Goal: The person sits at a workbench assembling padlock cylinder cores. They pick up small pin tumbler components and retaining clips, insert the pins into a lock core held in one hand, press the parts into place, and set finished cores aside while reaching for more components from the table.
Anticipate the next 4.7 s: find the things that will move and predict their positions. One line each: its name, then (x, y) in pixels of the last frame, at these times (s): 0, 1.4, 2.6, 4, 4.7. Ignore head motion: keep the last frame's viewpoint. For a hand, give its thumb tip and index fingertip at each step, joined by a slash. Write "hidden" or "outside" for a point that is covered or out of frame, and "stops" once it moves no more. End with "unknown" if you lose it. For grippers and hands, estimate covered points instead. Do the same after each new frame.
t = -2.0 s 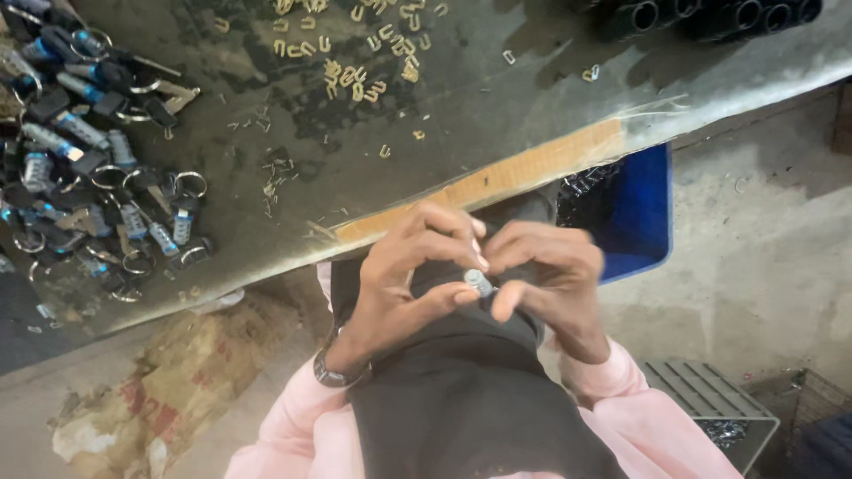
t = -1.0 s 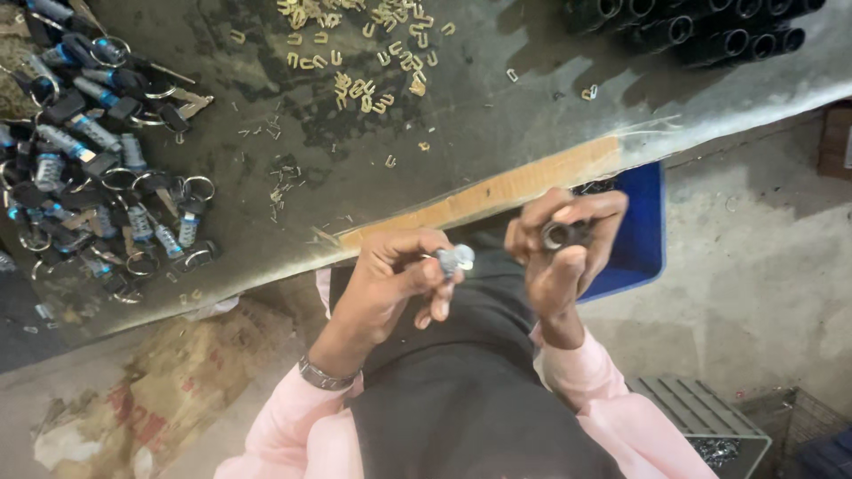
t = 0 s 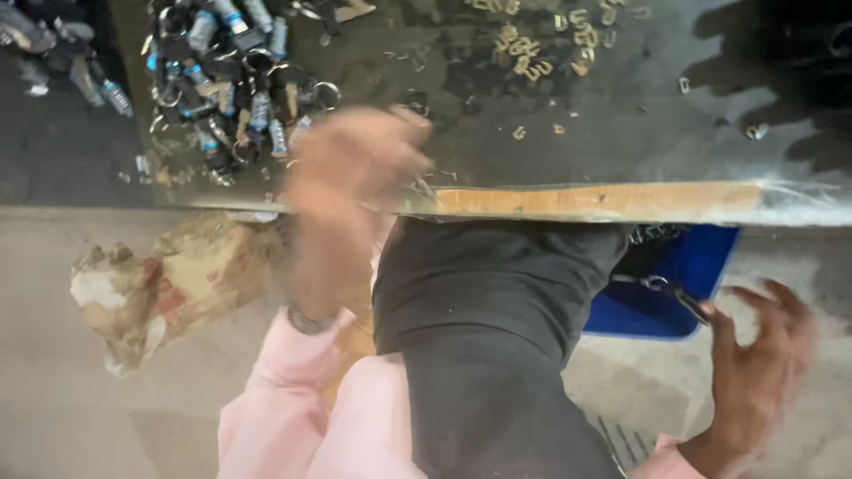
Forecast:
grey lock core with key: hidden (624, 238) (597, 256) (595, 272) (560, 262)
black cylindrical lock housing: hidden hidden hidden outside (632, 268)
left hand: (403, 165)/(415, 139) (504, 249)/(512, 240) (562, 259)/(574, 246) (565, 266)/(583, 253) (527, 260)/(531, 270)
right hand: (715, 307)/(732, 297) (609, 255)/(566, 247) (573, 268)/(584, 260) outside (647, 278)/(631, 247)

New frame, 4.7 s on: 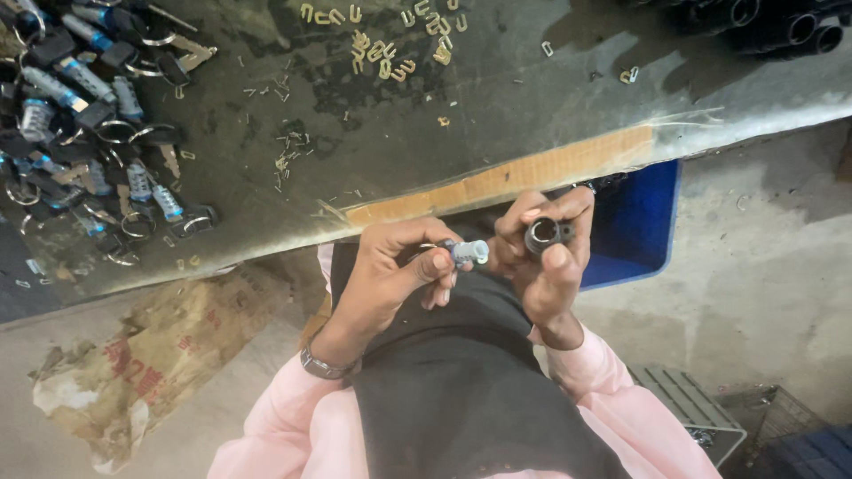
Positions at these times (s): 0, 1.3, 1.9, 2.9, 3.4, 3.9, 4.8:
grey lock core with key: (467, 251) (481, 253) (444, 207) (401, 157) (406, 179) (383, 205) (384, 211)
black cylindrical lock housing: (546, 234) (514, 251) (489, 225) (458, 150) stops
left hand: (447, 253)/(458, 260) (460, 264)/(472, 252) (445, 201)/(461, 204) (385, 164)/(393, 173) (389, 191)/(411, 201) (362, 221)/(388, 222) (360, 218)/(385, 231)
right hand: (558, 242)/(544, 212) (501, 227)/(513, 247) (441, 212)/(472, 192) (442, 166)/(443, 122) (626, 69)/(665, 51) outside (563, 269)/(531, 208)

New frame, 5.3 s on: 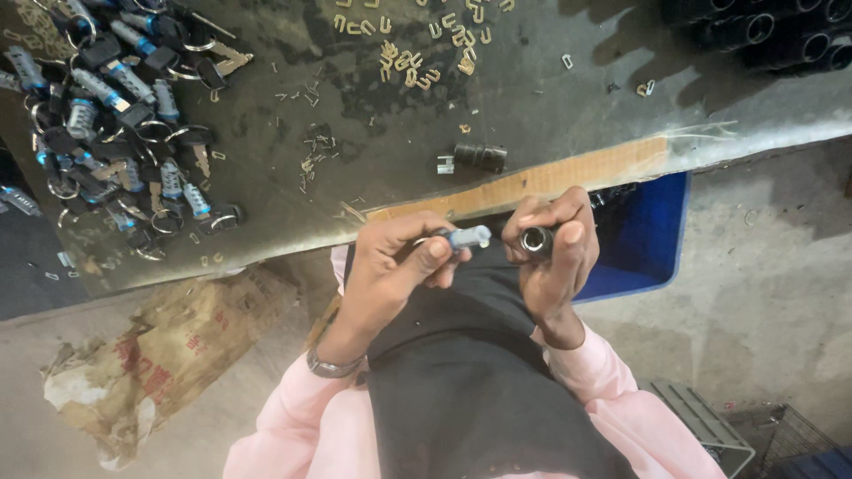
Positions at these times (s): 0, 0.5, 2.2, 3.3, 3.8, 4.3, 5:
grey lock core with key: (466, 238) (502, 259) hidden hidden hidden hidden hidden
black cylindrical lock housing: (479, 157) (479, 157) (543, 202) (541, 217) (539, 219) (539, 213) (535, 204)
black cylindrical lock housing: (537, 241) (525, 254) hidden hidden hidden hidden hidden
small silver metal clip: (446, 165) (446, 165) hidden hidden hidden hidden (440, 221)
left hand: (446, 242)/(459, 253) (481, 284)/(493, 273) outside outside outside outside (431, 223)/(437, 217)
right hand: (580, 231)/(539, 223) (517, 230)/(515, 251) (520, 210)/(535, 178) (516, 225)/(532, 194) (514, 226)/(531, 195) (513, 222)/(532, 184) (510, 215)/(528, 177)

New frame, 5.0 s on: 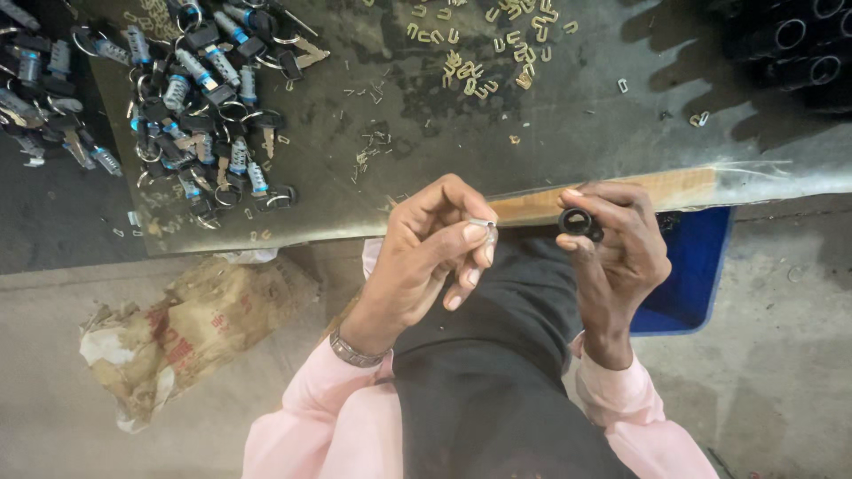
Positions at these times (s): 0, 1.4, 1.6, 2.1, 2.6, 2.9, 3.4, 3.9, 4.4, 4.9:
black cylindrical lock housing: (578, 222) (549, 249) (546, 248) (506, 197) (486, 161) stops
grey lock core with key: (257, 178) (257, 178) (257, 178) (257, 178) (257, 178) (312, 206) (493, 305) (513, 289) (520, 271) (517, 256)
small silver metal clip: (485, 225) (522, 254) (520, 249) hidden hidden hidden hidden hidden hidden hidden
left hand: (476, 226)/(482, 222) (518, 260)/(520, 234) (518, 261)/(533, 230) (509, 211)/(502, 178) (279, 208)/(261, 187) (334, 229)/(327, 223) (416, 238)/(385, 186) (427, 144)/(465, 102) (455, 220)/(437, 156) (462, 254)/(460, 242)
right hand: (552, 229)/(574, 196) (522, 263)/(553, 227) (521, 259)/(549, 228) (515, 230)/(594, 170) (535, 239)/(566, 210) (462, 274)/(431, 256) (477, 306)/(472, 289) (517, 293)/(501, 282) (504, 277)/(517, 257) (507, 278)/(524, 252)

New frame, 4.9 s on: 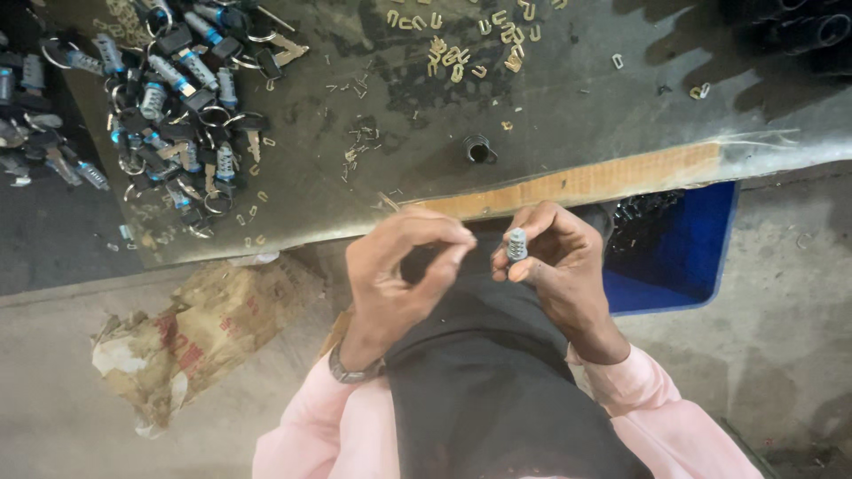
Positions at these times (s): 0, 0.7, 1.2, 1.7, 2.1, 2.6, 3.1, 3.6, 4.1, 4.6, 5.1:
grey lock core with key: (516, 245) (506, 247) (509, 243) (452, 234) (478, 237) (392, 223) (375, 199) (513, 292) (482, 252) (472, 243) (492, 247)
left hand: (460, 247)/(456, 235) (491, 251)/(488, 240) (496, 248)/(493, 226) (454, 240)/(456, 221) (473, 245)/(460, 223) (381, 268)/(372, 254) (384, 225)/(364, 225) (421, 247)/(392, 207) (405, 234)/(395, 210) (403, 231)/(394, 215) (457, 240)/(455, 228)
right hand: (508, 267)/(524, 239) (496, 272)/(516, 248) (500, 268)/(519, 248) (505, 229)/(526, 188) (481, 248)/(488, 216) (485, 248)/(449, 206) (476, 222)/(420, 188) (506, 300)/(499, 274) (499, 256)/(482, 241) (479, 257)/(477, 239) (487, 262)/(496, 241)

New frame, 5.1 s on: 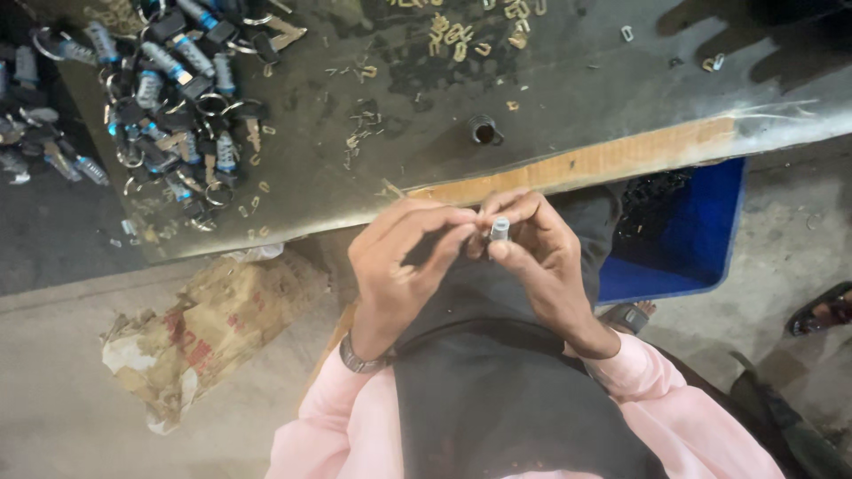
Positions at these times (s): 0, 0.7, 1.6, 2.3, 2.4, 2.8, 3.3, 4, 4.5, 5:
grey lock core with key: (499, 232) (520, 246) (533, 225) (528, 248) (523, 250) (436, 210) (532, 250) (530, 234) (500, 229) (510, 236)
left hand: (464, 225)/(461, 213) (513, 243)/(504, 226) (522, 231)/(516, 216) (527, 255)/(522, 222) (529, 264)/(531, 225) (442, 213)/(438, 202) (503, 241)/(474, 207) (453, 221)/(434, 172) (480, 232)/(477, 221) (502, 238)/(498, 212)
right hand: (494, 247)/(503, 225) (497, 268)/(535, 241) (547, 237)/(537, 225) (520, 259)/(539, 238) (513, 261)/(538, 236) (495, 186)/(533, 160) (516, 265)/(511, 240) (536, 240)/(521, 230) (503, 244)/(498, 230) (507, 251)/(508, 243)

